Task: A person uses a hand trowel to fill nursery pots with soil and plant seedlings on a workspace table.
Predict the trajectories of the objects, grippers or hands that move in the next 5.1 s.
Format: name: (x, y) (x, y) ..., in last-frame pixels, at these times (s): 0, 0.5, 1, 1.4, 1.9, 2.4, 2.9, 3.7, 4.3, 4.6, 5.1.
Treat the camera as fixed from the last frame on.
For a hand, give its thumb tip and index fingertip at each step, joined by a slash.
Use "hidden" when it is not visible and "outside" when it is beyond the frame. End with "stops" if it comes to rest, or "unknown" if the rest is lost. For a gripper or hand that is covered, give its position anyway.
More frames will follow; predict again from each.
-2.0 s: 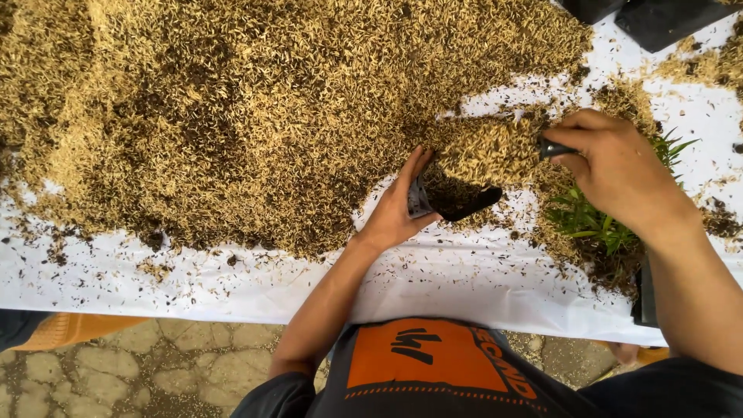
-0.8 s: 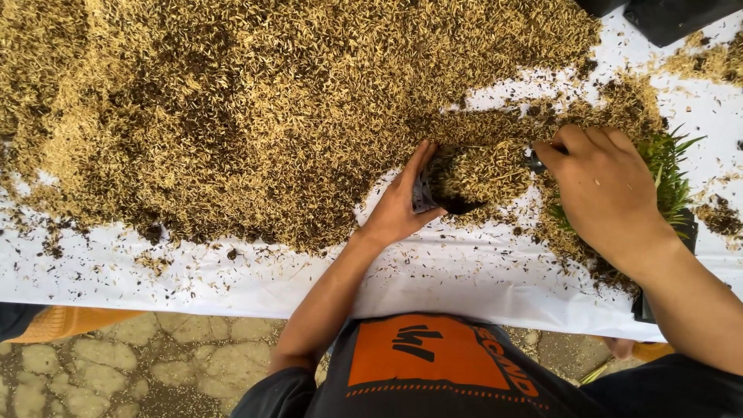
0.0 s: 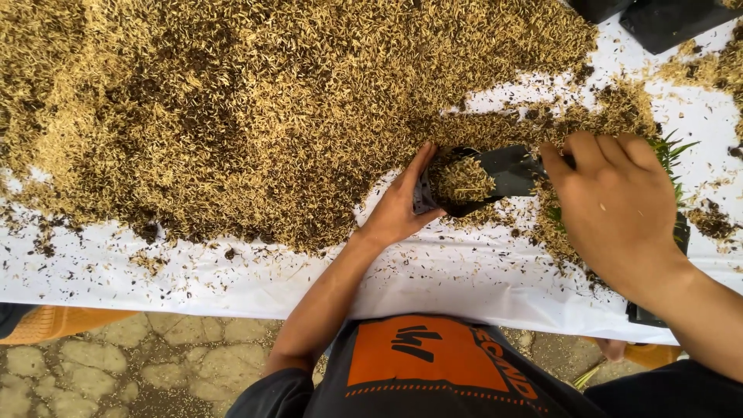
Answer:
black hand trowel: (509, 170) (548, 127) (592, 122) (528, 168) (547, 150) (534, 155) (521, 150) (515, 149) (525, 149) (513, 150) (518, 153)
left hand: (446, 212)/(426, 142) (443, 213)/(427, 138) (441, 209)/(432, 132) (445, 217)/(427, 140) (447, 216)/(421, 145) (444, 215)/(423, 148) (436, 213)/(423, 151) (432, 208)/(436, 153) stops
right hand: (591, 165)/(550, 148) (575, 170)/(580, 147) (496, 179)/(504, 154) (472, 167)/(481, 151) (481, 164)/(488, 154) (476, 173)/(476, 163) (474, 169)/(469, 158) (472, 169)/(468, 157) (473, 165)/(468, 152) (465, 170)/(461, 157) (461, 172)/(458, 155)

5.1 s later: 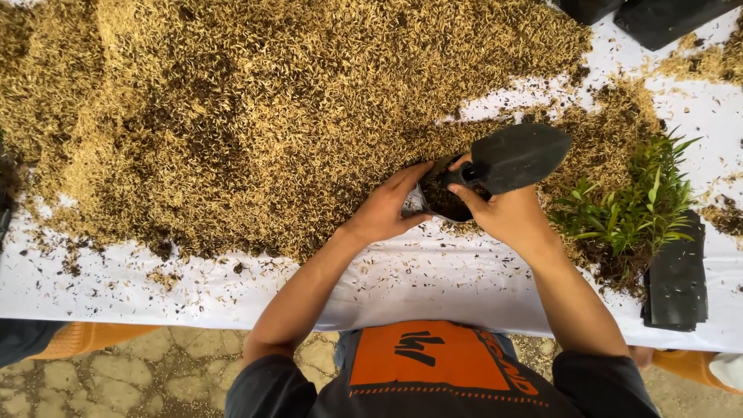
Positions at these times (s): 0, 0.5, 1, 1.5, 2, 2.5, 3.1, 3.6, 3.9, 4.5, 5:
black hand trowel: (511, 160) (494, 166) (500, 158) (511, 152) (515, 155) (513, 173) (487, 160) (505, 153) (516, 150) (522, 152) (498, 172)
right hand: (456, 181)/(452, 165) (449, 185)/(446, 170) (458, 179)/(452, 166) (466, 174)/(461, 165) (471, 187)/(471, 175) (453, 200)/(453, 186) (438, 188)/(437, 173) (458, 175)/(455, 164) (469, 167)/(468, 162) (475, 182)/(483, 188) (453, 197)/(452, 182)

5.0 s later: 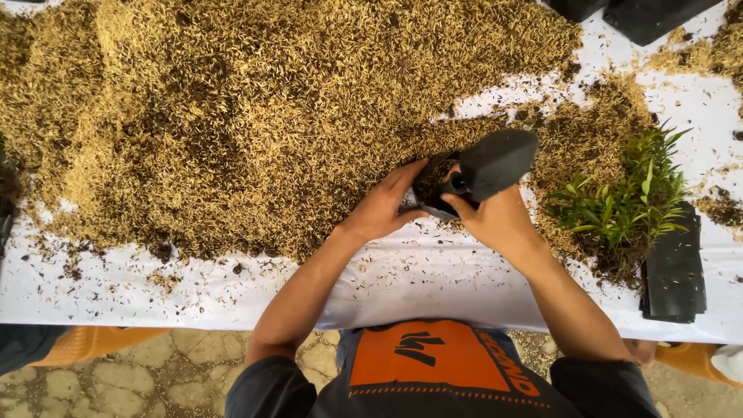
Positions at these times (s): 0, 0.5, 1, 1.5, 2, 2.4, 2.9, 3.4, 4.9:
black hand trowel: (491, 166) (510, 147) (474, 165) (520, 186) (532, 166) (504, 140) (492, 138) (468, 156) (610, 89)
black plastic nursery bag: (437, 187) (444, 185) (427, 188) (448, 187) (452, 185) (448, 184) (441, 185) (424, 191) (460, 185)
left hand: (429, 215)/(427, 162) (428, 215)/(426, 162) (431, 213)/(429, 160) (432, 220)/(428, 160) (430, 216)/(429, 157) (431, 217)/(427, 158) (430, 217)/(424, 157) (435, 221)/(427, 154) (437, 175)/(412, 170)
right hand: (447, 192)/(446, 177) (462, 170)/(460, 159) (433, 193)/(428, 178) (467, 204)/(464, 192) (483, 178)/(479, 169) (464, 168)/(467, 166) (446, 161)/(443, 151) (426, 193)/(424, 174) (545, 150)/(538, 149)

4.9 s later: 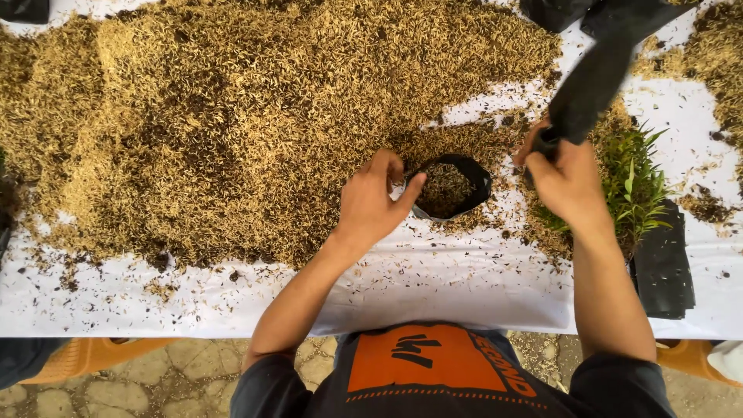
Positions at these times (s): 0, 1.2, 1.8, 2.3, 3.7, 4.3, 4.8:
black hand trowel: (584, 93) (483, 105) (480, 110) (528, 65) (474, 134) (564, 100) (473, 115)
black plastic nursery bag: (448, 188) (447, 186) (442, 183) (445, 164) (430, 167) (447, 162) (446, 163)
left hand: (425, 179)/(402, 175) (437, 201)/(411, 179) (432, 212)/(435, 142) (426, 198)/(426, 128) (431, 193)/(429, 131) (426, 194)/(408, 128) (422, 200)/(404, 149)
right hand: (527, 152)/(520, 151) (468, 165)/(477, 164) (474, 170)/(479, 171) (504, 116)/(488, 127) (440, 164)/(436, 161) (609, 104)/(611, 98) (502, 124)/(493, 117)

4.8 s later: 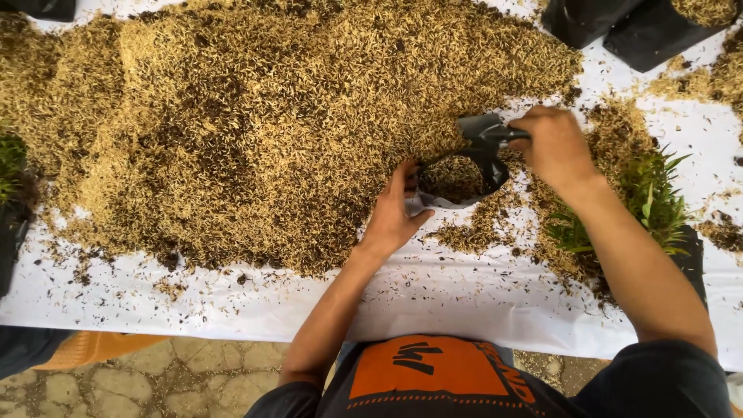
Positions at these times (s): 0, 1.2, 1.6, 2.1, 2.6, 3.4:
black hand trowel: (488, 130) (485, 125) (528, 128) (496, 160) (489, 159) (501, 174)
black plastic nursery bag: (457, 178) (456, 178) (458, 179) (458, 184) (458, 182) (441, 183)
right hand: (516, 141)/(508, 134) (501, 137)/(502, 126) (554, 145)/(555, 124) (531, 180)/(530, 151) (532, 158)/(533, 141) (448, 184)/(451, 169)

